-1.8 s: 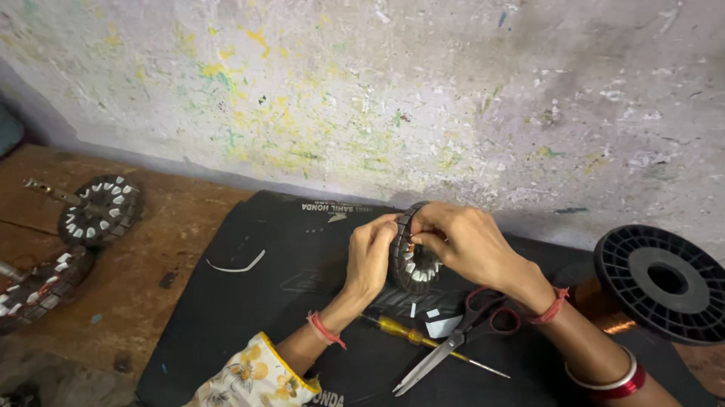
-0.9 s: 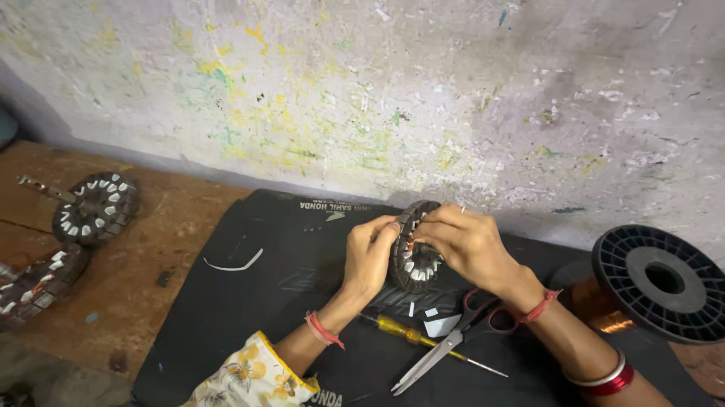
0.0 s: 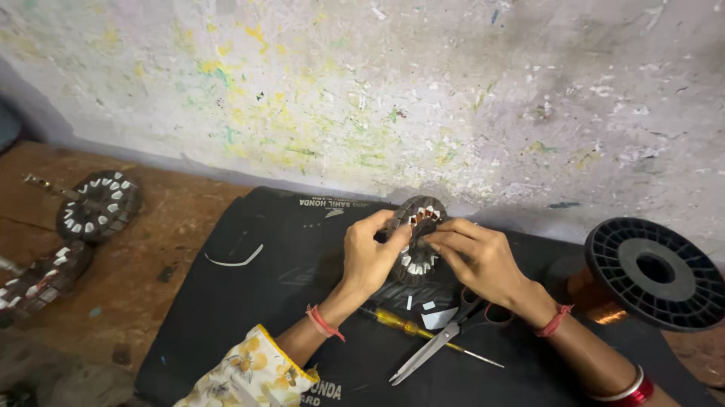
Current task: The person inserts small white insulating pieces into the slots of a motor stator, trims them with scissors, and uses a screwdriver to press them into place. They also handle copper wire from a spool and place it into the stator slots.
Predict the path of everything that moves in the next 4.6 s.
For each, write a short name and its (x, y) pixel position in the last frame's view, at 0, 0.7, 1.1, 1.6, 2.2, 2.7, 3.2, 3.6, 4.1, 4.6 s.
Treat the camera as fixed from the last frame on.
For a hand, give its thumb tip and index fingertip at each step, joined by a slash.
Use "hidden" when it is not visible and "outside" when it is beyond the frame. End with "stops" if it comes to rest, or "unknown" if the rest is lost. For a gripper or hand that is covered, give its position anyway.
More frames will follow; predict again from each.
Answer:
round motor stator with copper windings: (417, 240) (415, 234) (415, 237) (417, 240) (449, 230) stops
scissors with black and red handles: (451, 330) (451, 330) (451, 330) (451, 330) (459, 329) (474, 340) (488, 346) (511, 244) (496, 259) (505, 260)
white insulating paper strip: (438, 319) (438, 319) (438, 319) (438, 319) (452, 316) (462, 314) (450, 268) (458, 244) (483, 194) (509, 225)
left hand: (406, 227)/(405, 222) (428, 252)/(403, 219) (415, 251)/(403, 220) (387, 206)/(391, 207) (461, 315)/(474, 307) (459, 320)/(460, 308) (453, 270)/(453, 262) (453, 246)/(454, 236) (476, 191)/(481, 183) (499, 219)/(503, 213)
right hand: (437, 248)/(428, 238) (426, 245)/(410, 229) (442, 257)/(421, 249) (454, 280)/(447, 266) (502, 319)/(475, 292) (530, 326)/(489, 309) (512, 336)/(497, 317) (498, 290)/(497, 278) (492, 312)/(472, 275) (476, 317)/(493, 292)

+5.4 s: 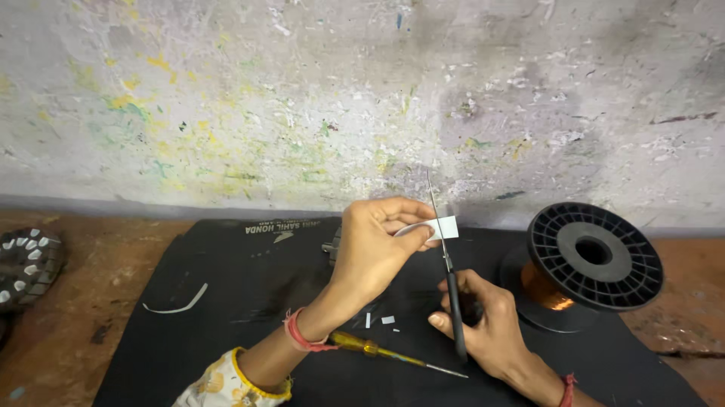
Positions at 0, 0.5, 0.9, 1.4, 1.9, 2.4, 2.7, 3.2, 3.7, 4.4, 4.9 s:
scissors with black and red handles: (447, 262) (447, 268) (446, 267) (437, 264) (429, 266) (425, 267) (424, 268) (460, 256) (506, 230) (469, 246) (451, 267)
white insulating paper strip: (434, 228) (433, 232) (431, 231) (423, 228) (418, 233) (412, 236) (412, 235) (413, 234) (434, 327) stops
small white insulating paper piece: hidden hidden hidden hidden hidden hidden hidden (424, 242) (442, 282) (424, 228) (436, 232)
left hand: (428, 230)/(432, 217) (429, 231)/(427, 218) (427, 231)/(426, 220) (412, 233)/(412, 193) (416, 244)/(428, 208) (410, 252)/(425, 209) (411, 248)/(421, 214) (416, 249)/(426, 221) (437, 283)/(462, 269) (424, 226)/(424, 217) (430, 231)/(433, 221)
right hand: (429, 316)/(444, 293) (429, 322)/(444, 304) (429, 322)/(446, 312) (431, 321)/(433, 320) (429, 325)/(427, 331) (427, 327)/(427, 336) (426, 326)/(427, 338) (454, 317)/(446, 316) (485, 277)/(475, 284) (451, 297)/(453, 291) (433, 320)/(448, 290)

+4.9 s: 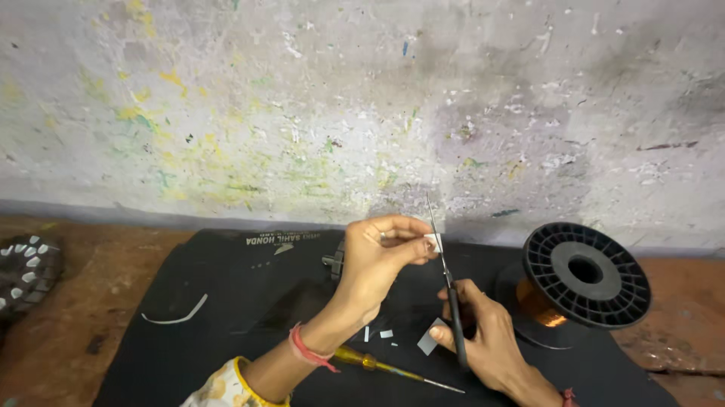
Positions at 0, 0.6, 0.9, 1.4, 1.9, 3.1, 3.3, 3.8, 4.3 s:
scissors with black and red handles: (447, 277) (452, 282) (456, 283) (455, 282) (451, 281) (449, 281) (449, 280) (446, 289) (387, 335)
small white insulating paper piece: (434, 242) (443, 253) (447, 256) (443, 251) (439, 248) (438, 248) (437, 247) (405, 212) (382, 202)
left hand: (428, 241)/(431, 232) (438, 253)/(438, 242) (440, 257)/(439, 248) (436, 252)/(437, 240) (432, 248)/(434, 239) (430, 251)/(428, 236) (430, 248)/(428, 236) (393, 212)/(396, 193) (377, 205)/(381, 193)
right hand: (429, 329)/(444, 300) (432, 331)/(454, 306) (430, 331)/(459, 306) (431, 333)/(459, 311) (431, 332)/(456, 321) (428, 332)/(453, 315) (429, 336)/(456, 320) (434, 321)/(445, 310) (444, 329)/(430, 309)

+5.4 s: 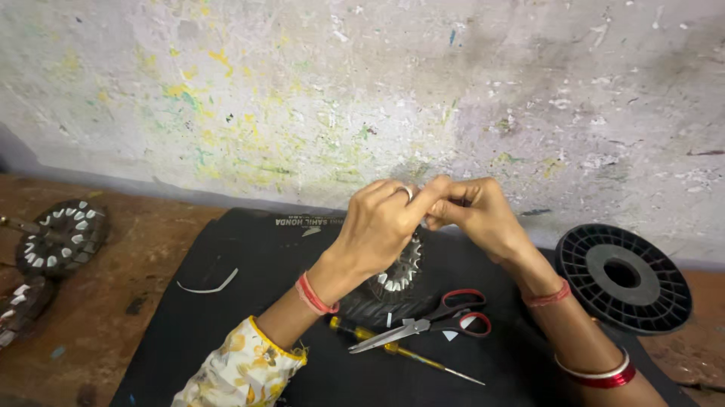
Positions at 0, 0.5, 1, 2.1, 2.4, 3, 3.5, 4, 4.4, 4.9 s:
round motor stator with copper windings: (397, 269) (397, 269) (397, 269) (397, 269) (397, 269) (394, 251) (395, 252) (430, 237) (432, 238) (421, 240)
small white insulating paper piece: hidden (426, 198) (425, 193) (425, 192) (424, 198) (391, 239) (429, 201) (443, 199) (454, 196) (421, 227)
left hand: (424, 209)/(444, 179) (417, 198)/(423, 168) (416, 194)/(415, 170) (416, 190)/(419, 184) (419, 196)/(421, 191) (370, 217)/(385, 234) (387, 249)/(394, 216) (425, 226)/(432, 209) (407, 213)/(424, 229) (399, 217)/(421, 207)
right hand: (429, 202)/(423, 206) (430, 205)/(432, 186) (424, 206)/(427, 182) (434, 197)/(433, 184) (431, 200)/(432, 192) (398, 237)/(399, 231) (436, 206)/(433, 207) (469, 202)/(466, 208) (461, 203)/(461, 203) (428, 227)/(431, 220)

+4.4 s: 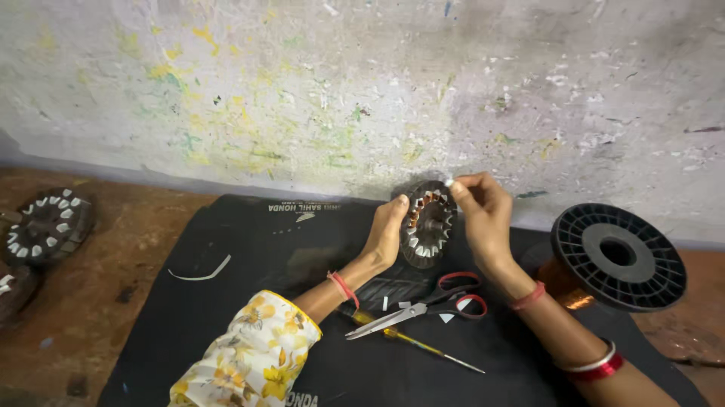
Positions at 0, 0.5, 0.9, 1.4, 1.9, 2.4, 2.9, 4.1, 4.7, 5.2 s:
round motor stator with copper windings: (427, 224) (417, 226) (418, 227) (409, 233) stops
small white insulating paper piece: (449, 182) (417, 213) (421, 211) (439, 196) (415, 224) (411, 230) (418, 228) (423, 203) (414, 206) (409, 207)
left hand: (401, 199)/(418, 215) (393, 203)/(415, 193) (397, 219)/(408, 226) (396, 205)/(401, 230) (390, 197)/(389, 206) (389, 226)/(391, 215) (391, 228)/(392, 213) (403, 241)/(399, 219) stops
right hand: (456, 188)/(456, 189) (423, 213)/(426, 206) (428, 211)/(426, 206) (444, 195)/(442, 193) (420, 224)/(422, 219) (418, 229)/(420, 226) (421, 228)/(421, 223) (429, 205)/(424, 199) (423, 204)/(418, 201) (418, 205)/(420, 200)

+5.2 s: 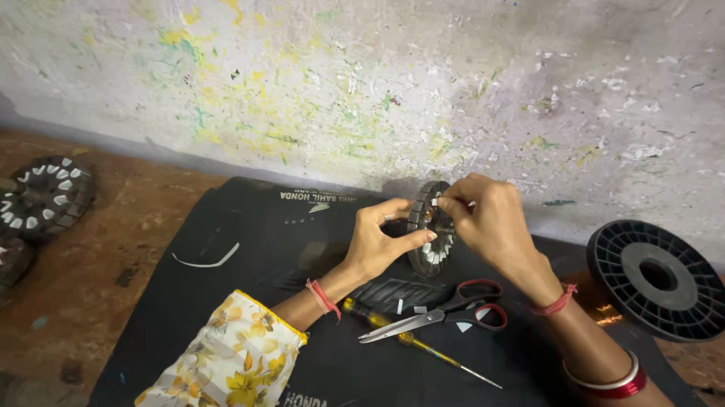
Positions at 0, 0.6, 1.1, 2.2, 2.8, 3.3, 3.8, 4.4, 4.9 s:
scissors with black and red handles: (434, 315) (434, 315) (434, 315) (425, 315) (444, 352) stops
yellow-handled screwdriver: (420, 345) (420, 345) (420, 345) (386, 319) (403, 293) (483, 295) (574, 231) (584, 267) (569, 281)
small white insulating paper piece: (435, 202) (437, 201) hidden hidden hidden hidden (437, 303) stops
left hand: (431, 237)/(426, 213) (424, 230)/(423, 212) (408, 235)/(408, 211) (412, 219)/(414, 202) (411, 219)/(414, 201) (412, 219)/(425, 204) (426, 244)/(415, 176) (445, 283)/(433, 193) (439, 261)/(417, 177)
right hand: (447, 202)/(448, 196) (447, 201)/(445, 202) (451, 294)/(441, 286) (392, 331)/(394, 313) (402, 302)/(401, 285) (428, 311)/(426, 303) (505, 243)/(495, 246) (490, 249)/(495, 242) (490, 234)/(489, 230)

